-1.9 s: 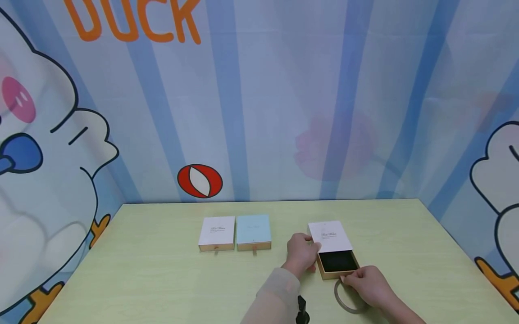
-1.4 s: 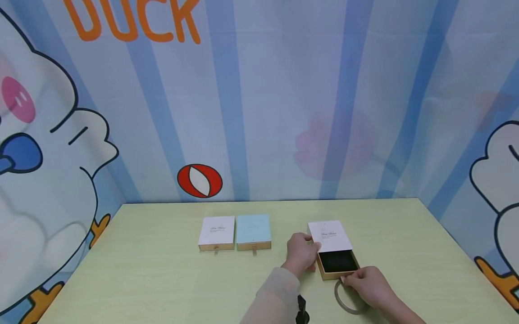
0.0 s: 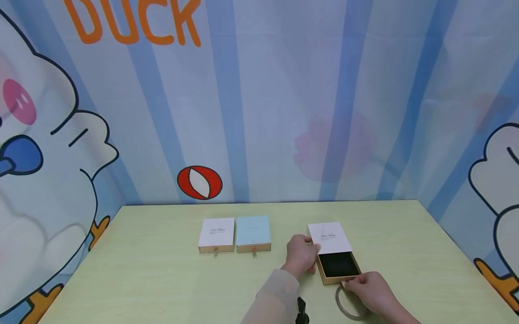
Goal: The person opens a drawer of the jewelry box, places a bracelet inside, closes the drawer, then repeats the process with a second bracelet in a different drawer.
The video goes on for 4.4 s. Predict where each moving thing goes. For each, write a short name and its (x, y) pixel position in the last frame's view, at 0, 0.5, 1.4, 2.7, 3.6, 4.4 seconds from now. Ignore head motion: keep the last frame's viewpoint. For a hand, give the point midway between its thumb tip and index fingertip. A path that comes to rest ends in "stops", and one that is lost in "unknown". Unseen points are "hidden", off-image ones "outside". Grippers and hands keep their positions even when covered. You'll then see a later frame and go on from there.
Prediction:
right hand: (339, 279) (339, 275) (350, 282) (356, 284) stops

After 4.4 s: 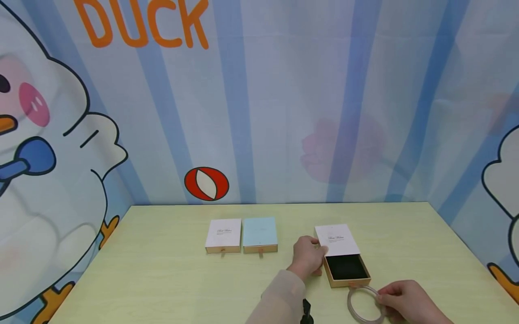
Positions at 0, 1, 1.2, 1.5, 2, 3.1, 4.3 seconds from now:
pale translucent bangle bracelet: (366, 304) (367, 303) (367, 302) (367, 301) (367, 299) (367, 295) (366, 287)
right hand: (366, 288) (367, 286) (367, 285) (367, 284) (367, 283) (367, 278) (368, 272)

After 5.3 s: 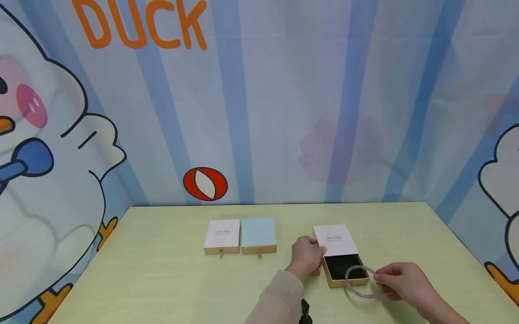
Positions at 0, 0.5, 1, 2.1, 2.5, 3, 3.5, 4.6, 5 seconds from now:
pale translucent bangle bracelet: (362, 282) (362, 280) (361, 279) (355, 274) (353, 271) (351, 269) (349, 267) (345, 267) (343, 266)
right hand: (364, 267) (364, 265) (364, 264) (359, 260) (358, 258) (356, 256) (354, 254) (351, 257) (348, 256)

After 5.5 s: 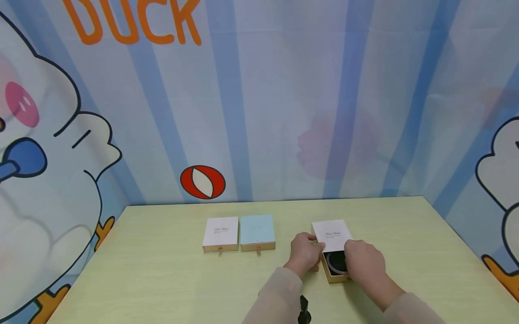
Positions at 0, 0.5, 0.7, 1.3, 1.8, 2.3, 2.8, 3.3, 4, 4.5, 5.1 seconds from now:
right hand: (342, 252) (341, 248) (341, 248) (339, 247) (335, 247) (334, 248) (342, 253) (346, 260) (346, 267) (346, 266) (344, 262)

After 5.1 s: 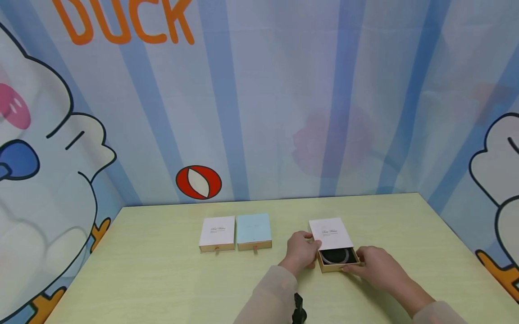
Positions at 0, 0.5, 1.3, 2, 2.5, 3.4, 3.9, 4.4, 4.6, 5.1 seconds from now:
white jewelry box with sliding drawer: (333, 242) (333, 241) (332, 240) (332, 239) (331, 237) (328, 236) (326, 235) (314, 234) (310, 233) (302, 230)
left hand: (312, 233) (312, 232) (312, 233) (311, 232) (312, 232) (312, 237) (312, 239) (300, 235) (295, 233) (289, 231)
right hand: (340, 259) (340, 249) (339, 251) (340, 251) (340, 249) (338, 240) (335, 236) (324, 235) (319, 234) (311, 231)

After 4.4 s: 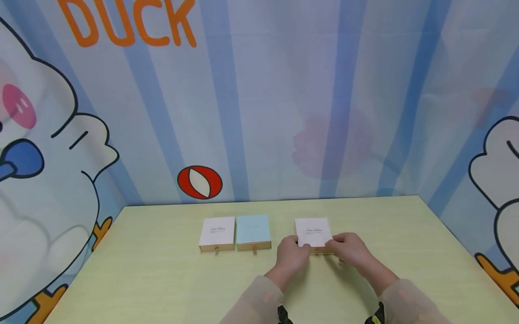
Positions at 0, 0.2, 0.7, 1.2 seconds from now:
white jewelry box with sliding drawer: (314, 235) (310, 234) (301, 231) (298, 228)
left hand: (299, 236) (294, 234) (289, 232) (288, 231)
right hand: (323, 236) (318, 235) (310, 232) (308, 230)

